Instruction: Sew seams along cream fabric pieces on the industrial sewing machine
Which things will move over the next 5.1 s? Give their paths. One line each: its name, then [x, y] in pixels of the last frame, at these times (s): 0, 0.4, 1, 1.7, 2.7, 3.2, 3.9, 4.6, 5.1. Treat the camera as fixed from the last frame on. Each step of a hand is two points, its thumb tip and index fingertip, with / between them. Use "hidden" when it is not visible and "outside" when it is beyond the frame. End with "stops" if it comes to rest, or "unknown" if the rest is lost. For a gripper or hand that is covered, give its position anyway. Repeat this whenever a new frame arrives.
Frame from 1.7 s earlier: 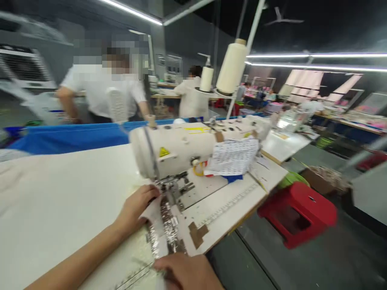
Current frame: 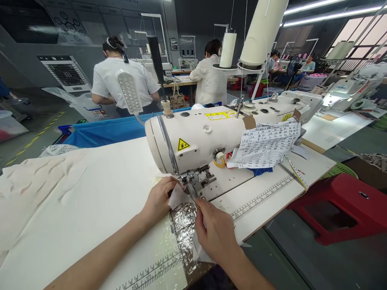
sheer cream fabric piece: [180, 198] [180, 199] [180, 199] [197, 227] [202, 222] [205, 228] [202, 248] [192, 232] [186, 234]
wooden-handled awl: [195, 202] [194, 203] [195, 203] [221, 249] hidden hidden [213, 233] [201, 214] [194, 217]
left hand: [179, 187]/[182, 191] [181, 187]/[182, 190] [182, 186]/[179, 193] [178, 198]/[187, 195] [175, 204]/[188, 191] [175, 201]/[188, 190] [175, 197]/[188, 190] stops
right hand: [201, 212]/[193, 201] [199, 209]/[192, 199] [200, 210]/[194, 200] [220, 253]/[213, 253] unknown

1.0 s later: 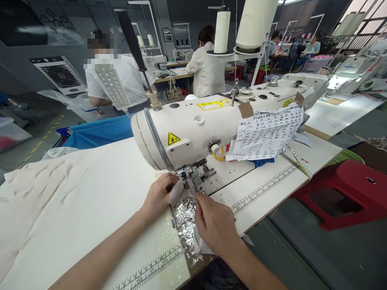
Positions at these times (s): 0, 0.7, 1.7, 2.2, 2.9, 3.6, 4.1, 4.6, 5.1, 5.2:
sheer cream fabric piece: [179, 194] [198, 221] [203, 216] [206, 222] [203, 241] [193, 227] [187, 228] [177, 217] [183, 207] [183, 207]
wooden-handled awl: [195, 197] [222, 242] hidden hidden [213, 227] [201, 208] [193, 212] [184, 238] [195, 196] [195, 197]
left hand: [180, 182]/[178, 188] [177, 193]/[187, 190] [175, 200]/[187, 186] [175, 197]/[188, 185] [175, 193]/[187, 185] [175, 194]/[186, 187] [177, 194]/[185, 184] [177, 181]/[182, 185] stops
right hand: [200, 204]/[193, 195] [221, 246]/[214, 246] unknown

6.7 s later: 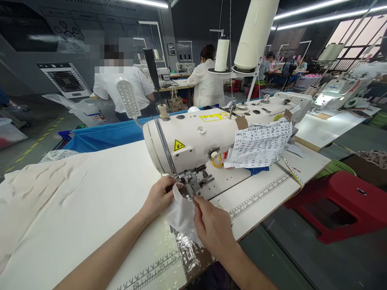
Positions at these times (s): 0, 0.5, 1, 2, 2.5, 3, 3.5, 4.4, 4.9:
sheer cream fabric piece: [183, 213] [182, 213] [182, 214] [183, 213] [189, 222] [195, 231] [194, 240] [197, 230] [192, 221]
wooden-handled awl: [193, 201] [193, 200] [193, 200] [193, 199] [198, 220] [205, 248] [206, 247] [201, 230] [196, 221]

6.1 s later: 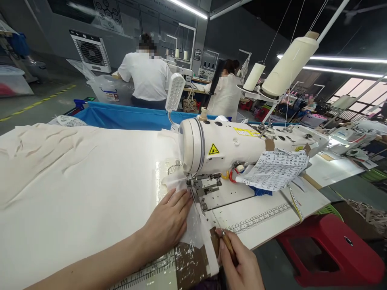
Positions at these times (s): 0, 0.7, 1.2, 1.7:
sheer cream fabric piece: [189, 213] [182, 192] [177, 182] [175, 174]
wooden-handled awl: [226, 238] [226, 243] [226, 241] [220, 231]
right hand: [220, 242]/[213, 233] [222, 242]/[213, 232] [221, 242]/[215, 234] [220, 237]/[217, 220]

